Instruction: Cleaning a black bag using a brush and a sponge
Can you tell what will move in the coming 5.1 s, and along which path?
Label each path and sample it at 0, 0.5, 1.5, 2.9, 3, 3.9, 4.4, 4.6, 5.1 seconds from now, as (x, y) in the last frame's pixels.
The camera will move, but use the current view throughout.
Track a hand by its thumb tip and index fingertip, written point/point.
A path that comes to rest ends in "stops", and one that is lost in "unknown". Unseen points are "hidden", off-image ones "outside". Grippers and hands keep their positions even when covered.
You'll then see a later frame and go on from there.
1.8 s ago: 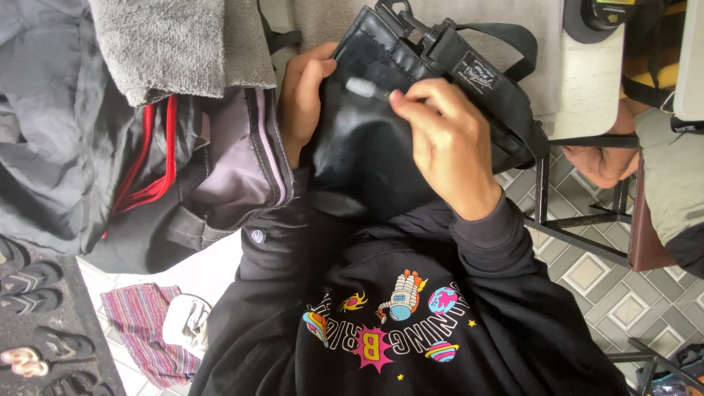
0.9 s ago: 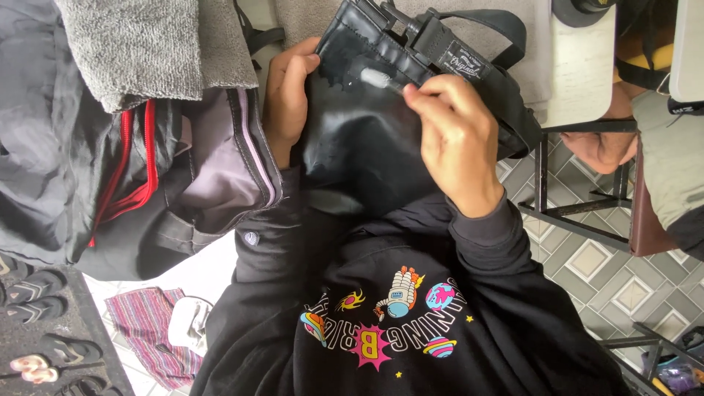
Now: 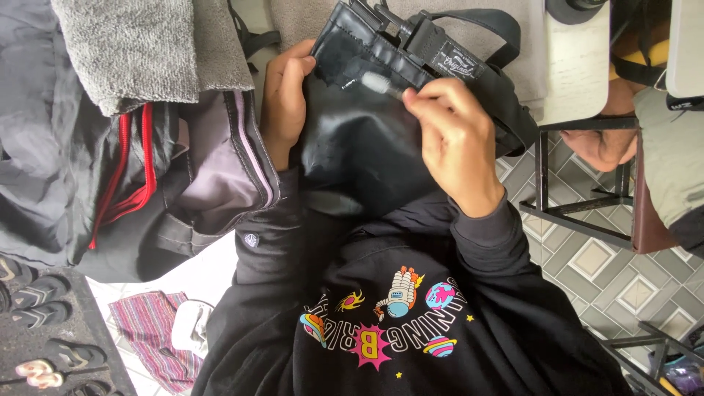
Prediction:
toothbrush with white bristles: (414, 99) (414, 111) (413, 121) (426, 93) (408, 108) (417, 82) (412, 74) (405, 73) (405, 54)
right hand: (413, 102)/(407, 102) (415, 118)/(410, 116) (413, 128)/(407, 126) (426, 108)/(415, 100) (411, 118)/(402, 109) (420, 93)/(409, 83) (415, 83)/(405, 75) (411, 83)/(398, 72) (409, 68)/(398, 56)

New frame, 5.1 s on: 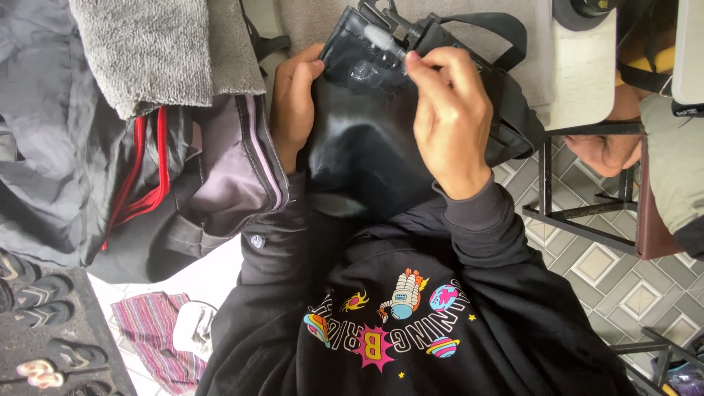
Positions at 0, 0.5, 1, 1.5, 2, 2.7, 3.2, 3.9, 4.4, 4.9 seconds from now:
toothbrush with white bristles: (415, 59) (405, 46) (390, 48) (378, 67) (370, 93) (389, 68) (423, 82) (432, 104) (427, 113) (403, 129)
left hand: (316, 69)/(346, 55) (317, 70)/(347, 61) (316, 71)/(347, 58) (303, 67)/(351, 50) (297, 65)/(346, 48) (293, 67)/(343, 51) (318, 71)/(346, 53) stops
right hand: (418, 72)/(408, 61) (412, 59)/(398, 48) (392, 55)/(385, 56) (380, 74)/(372, 71) (378, 95)/(368, 90) (387, 75)/(382, 75) (428, 97)/(416, 82) (438, 120)/(424, 103) (427, 122)/(422, 120) (411, 140)/(397, 130)

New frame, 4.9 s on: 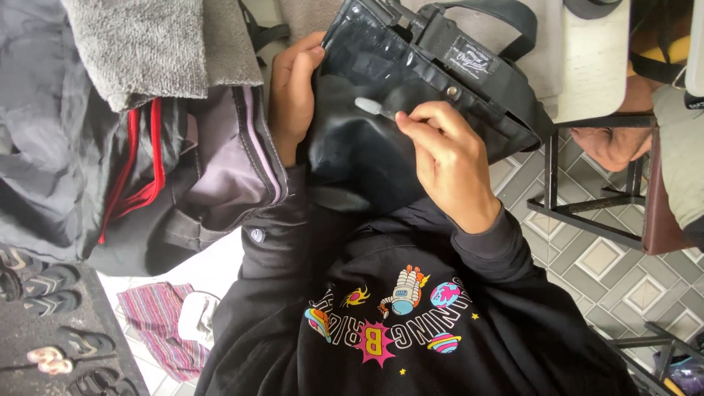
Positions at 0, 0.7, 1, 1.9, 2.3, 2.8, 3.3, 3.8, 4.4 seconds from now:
toothbrush with white bristles: (405, 119) (389, 112) (391, 101) (369, 95) (370, 73) (372, 60) (384, 53) (390, 47) (388, 64)
left hand: (316, 56)/(346, 41) (315, 57)/(345, 44) (315, 56)/(345, 45) (304, 52)/(346, 42) (282, 50)/(344, 41) (278, 47)/(346, 38) (278, 50)/(348, 45) (282, 49)/(345, 40) (295, 47)/(345, 43)
right hand: (413, 131)/(398, 121) (397, 125)/(383, 116) (395, 107)/(386, 102) (377, 109)/(361, 96) (378, 90)/(362, 75) (381, 75)/(365, 58) (391, 68)/(376, 52) (401, 65)/(384, 47) (391, 75)/(382, 69)

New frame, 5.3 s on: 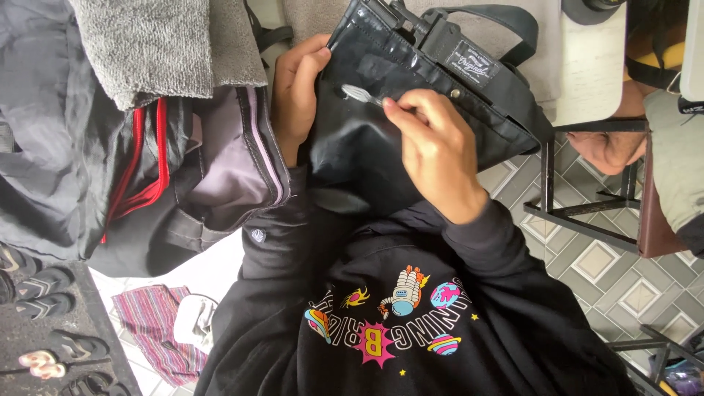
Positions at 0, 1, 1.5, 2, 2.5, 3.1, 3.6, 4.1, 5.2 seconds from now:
toothbrush with white bristles: (394, 106) (398, 103) (379, 95) (400, 112) (439, 99) (420, 113) (423, 91) (429, 93) (409, 67)
right hand: (399, 115)/(386, 106) (400, 114)/(388, 107) (387, 108)/(370, 96) (403, 123)/(391, 115) (441, 109)/(432, 100) (427, 124)/(415, 117) (425, 100)/(416, 95) (430, 100)/(425, 95) (419, 84)/(403, 66)

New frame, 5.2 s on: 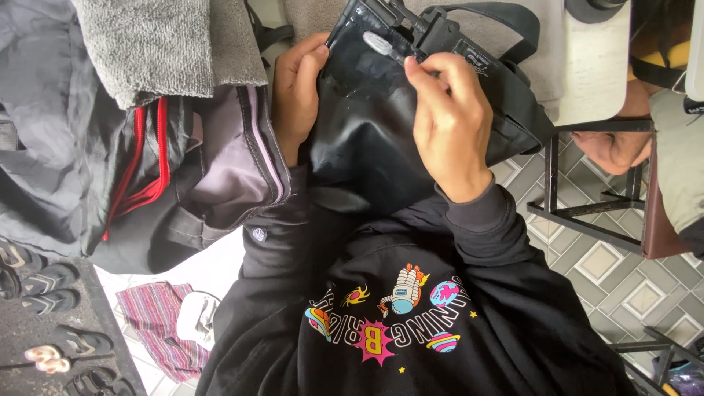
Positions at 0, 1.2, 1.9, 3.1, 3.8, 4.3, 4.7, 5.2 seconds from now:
black bag with straps: (403, 107) (403, 108) (404, 108) (404, 111) (401, 112) (412, 112) (411, 112) (441, 143)
toothbrush with white bristles: (412, 65) (401, 37) (411, 50) (435, 72) (485, 95) (544, 110) (527, 112) (689, 100)
left hand: (322, 55)/(349, 44) (323, 58)/(349, 45) (323, 57)/(349, 44) (323, 60)/(349, 48) (321, 51)/(346, 33) (325, 45)/(352, 44) (327, 49)/(354, 47) (378, 124)/(401, 115)
right hand: (422, 82)/(406, 64) (407, 51)/(397, 42) (418, 67)/(405, 53) (442, 88)/(429, 73) (490, 108)/(484, 96) (516, 108)/(509, 104) (515, 111)/(524, 109) (635, 116)/(673, 114)

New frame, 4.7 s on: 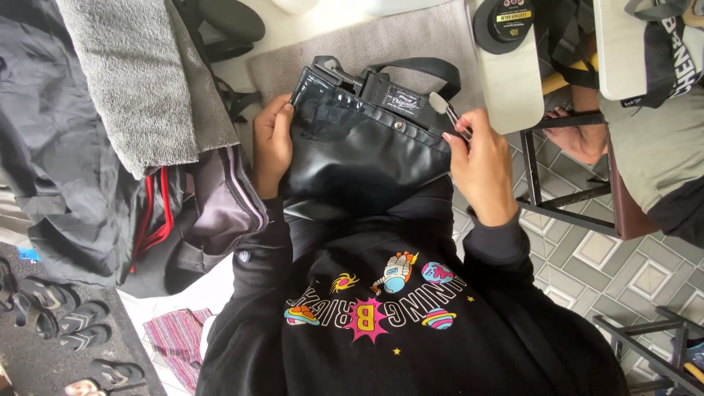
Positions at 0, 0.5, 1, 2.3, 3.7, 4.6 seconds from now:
black bag with straps: (366, 143) (392, 165) (378, 137) (348, 130) (368, 135) (362, 135)
toothbrush with white bristles: (462, 129) (585, 101) (477, 69) (438, 50) stops
dark sponge: hidden hidden hidden hidden (343, 123) (327, 93)
left hand: (291, 104)/(313, 99) (337, 156)/(355, 147) (310, 96)/(322, 84) (309, 100)/(304, 73) (348, 152)/(307, 123) (366, 151)/(305, 116)
right hand: (451, 130)/(458, 127) (546, 120)/(569, 115) (461, 64)/(459, 52) (287, 60)/(277, 49) (346, 152)/(334, 150) (331, 119)/(305, 107)

